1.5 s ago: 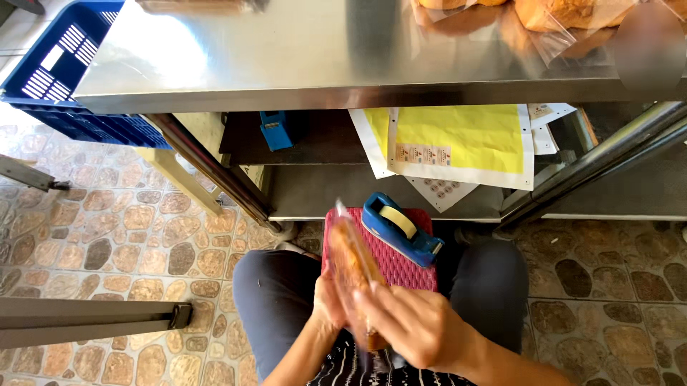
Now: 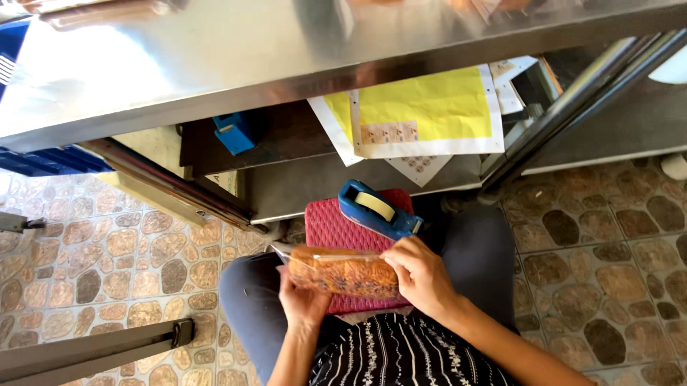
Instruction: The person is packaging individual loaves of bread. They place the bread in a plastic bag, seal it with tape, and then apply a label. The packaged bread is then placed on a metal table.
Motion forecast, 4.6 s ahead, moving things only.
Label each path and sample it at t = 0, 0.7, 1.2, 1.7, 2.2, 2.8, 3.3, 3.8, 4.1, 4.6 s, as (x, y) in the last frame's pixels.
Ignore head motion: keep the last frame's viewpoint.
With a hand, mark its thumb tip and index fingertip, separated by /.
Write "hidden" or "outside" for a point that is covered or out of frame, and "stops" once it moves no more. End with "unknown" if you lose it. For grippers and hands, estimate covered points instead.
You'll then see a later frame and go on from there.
bread loaf in clear plastic bag: (341, 272) (356, 266) (355, 270) (361, 277) stops
left hand: (271, 264)/(302, 246) (313, 274)/(311, 267) (312, 273)/(308, 273) (318, 274)/(314, 258) (335, 256)/(324, 252) (362, 267)/(360, 268) stops
right hand: (387, 258)/(382, 261) (399, 247)/(391, 250) (398, 259)/(397, 261) (406, 269)/(399, 264) (398, 269)/(397, 270) (424, 245)/(422, 245) (405, 222)/(408, 220) (421, 232)/(425, 226) (438, 217)/(446, 218) (379, 274)/(384, 269)

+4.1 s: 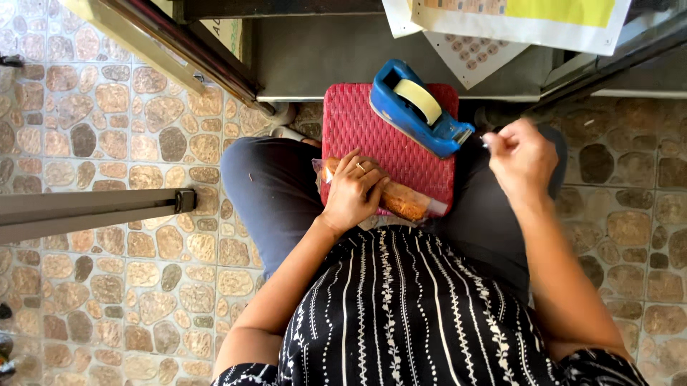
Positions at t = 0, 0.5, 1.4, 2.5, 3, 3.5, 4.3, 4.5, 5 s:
bread loaf in clear plastic bag: (380, 191) (382, 191) (382, 191) (378, 192) (380, 193) (376, 190) (374, 180) (364, 153) (352, 150)
left hand: (391, 175)/(383, 179) (393, 179)/(386, 182) (341, 160)/(344, 156) (335, 160)/(339, 159) (335, 161)/(339, 160) (326, 158)/(335, 155) (309, 133)/(318, 128) (313, 177)/(367, 197) (364, 198)/(352, 175)
right hand: (493, 134)/(505, 137) (404, 187)/(411, 182) (457, 121)/(456, 113) (455, 134)/(471, 129) (355, 172)/(364, 170) (433, 188)/(432, 172) (391, 170)/(380, 167) (368, 147)/(353, 149) (355, 186)/(351, 168)

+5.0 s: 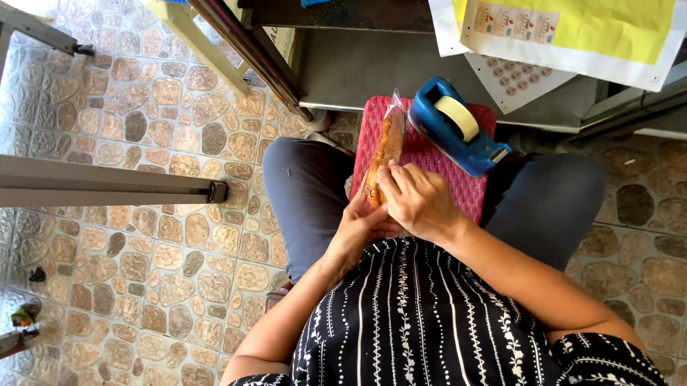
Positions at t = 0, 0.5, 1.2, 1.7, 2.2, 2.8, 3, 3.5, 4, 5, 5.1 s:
bread loaf in clear plastic bag: (385, 155) (385, 165) (370, 214) (365, 226) (369, 226) (367, 228) (367, 228) (363, 230) (366, 231) (373, 241) (372, 240)
left hand: (391, 202)/(381, 181) (375, 233)/(367, 207) (391, 176)/(395, 173) (403, 180)/(406, 176) (410, 183)/(408, 180) (411, 193)/(410, 183) (410, 187)/(409, 182) (410, 176)/(407, 180) (413, 177)/(413, 178) (425, 189)/(424, 195) (424, 190)/(424, 196)
right hand: (385, 188)/(383, 171) (374, 199)/(370, 195) (348, 277)/(349, 257) (399, 167)/(402, 169) (489, 149)/(491, 149) (414, 176)/(417, 184) (434, 164)/(437, 171) (490, 145)/(494, 145) (501, 162)/(507, 163) (449, 194)/(454, 190) (432, 199)/(437, 194)

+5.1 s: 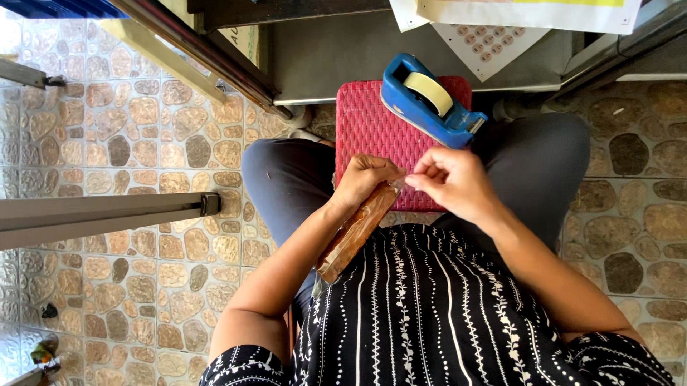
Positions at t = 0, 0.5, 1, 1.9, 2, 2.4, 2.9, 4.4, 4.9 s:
bread loaf in clear plastic bag: (356, 231) (353, 235) (355, 235) (359, 242) (359, 240) (353, 238) (360, 225) (373, 157) (375, 159)
left hand: (401, 172)/(402, 178) (403, 187)/(403, 179) (404, 192)/(402, 173) (412, 206)/(409, 154) (413, 204)/(411, 159) (405, 194)/(407, 183) (373, 160)/(390, 155) (368, 142)/(370, 133) (370, 149)/(358, 128)
right hand: (410, 179)/(414, 174) (406, 180)/(406, 177) (405, 181)/(400, 176) (403, 187)/(400, 185) (405, 184)/(400, 185) (390, 216)/(384, 199) (372, 250)/(344, 238) (394, 133)/(387, 129) (391, 143)/(383, 139)

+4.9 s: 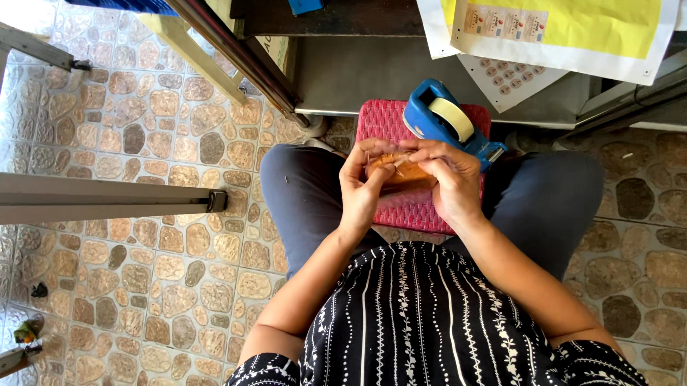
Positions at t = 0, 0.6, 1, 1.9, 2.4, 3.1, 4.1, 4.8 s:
bread loaf in clear plastic bag: (399, 174) (400, 180) (396, 184) (401, 188) (406, 193) (417, 196) (409, 190) (406, 219)
left hand: (395, 164)/(387, 142) (390, 181)/(397, 180) (406, 197)/(393, 188) (411, 198)/(397, 195) (416, 202)/(406, 203) (427, 209)/(419, 212) (419, 205)/(402, 200) (418, 200)/(431, 179)
right hand: (417, 161)/(410, 155) (418, 170)/(413, 174) (459, 174)/(436, 136) (499, 168)/(504, 168) (493, 184)/(503, 189) (434, 194)/(449, 206) (432, 176)/(445, 164) (420, 190)/(415, 186)

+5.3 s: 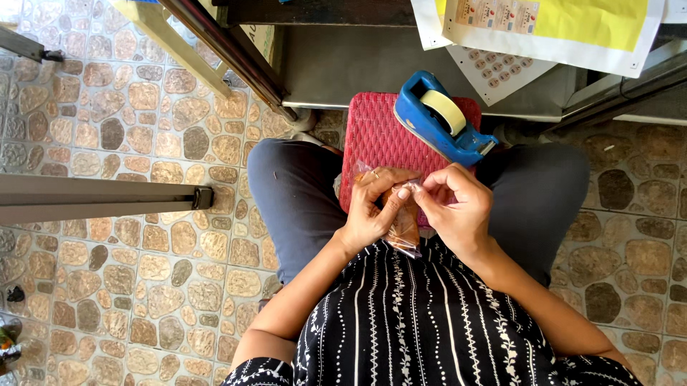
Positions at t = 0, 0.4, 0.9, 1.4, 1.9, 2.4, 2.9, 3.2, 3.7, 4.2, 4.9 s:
bread loaf in clear plastic bag: (400, 218) (401, 219) (399, 215) (392, 220) (392, 221) (383, 214) (379, 210) (377, 214) (384, 222) stops
left hand: (408, 190)/(419, 176) (403, 191)/(420, 176) (415, 202)/(415, 180) (411, 202)/(411, 196) (411, 197)/(404, 195) (396, 179)/(396, 177) (393, 171)/(394, 177) (395, 170)/(395, 179) (402, 180)/(400, 193) (409, 202)/(404, 199) (399, 191)/(387, 173)
right hand: (413, 181)/(424, 189) (406, 195)/(410, 195) (405, 178)/(410, 187) (402, 177)/(407, 185) (422, 161)/(422, 178) (474, 135)/(477, 134) (495, 162)/(496, 164) (500, 158)/(513, 160) (423, 196)/(430, 194) (403, 191)/(413, 187) (394, 179)/(394, 179)

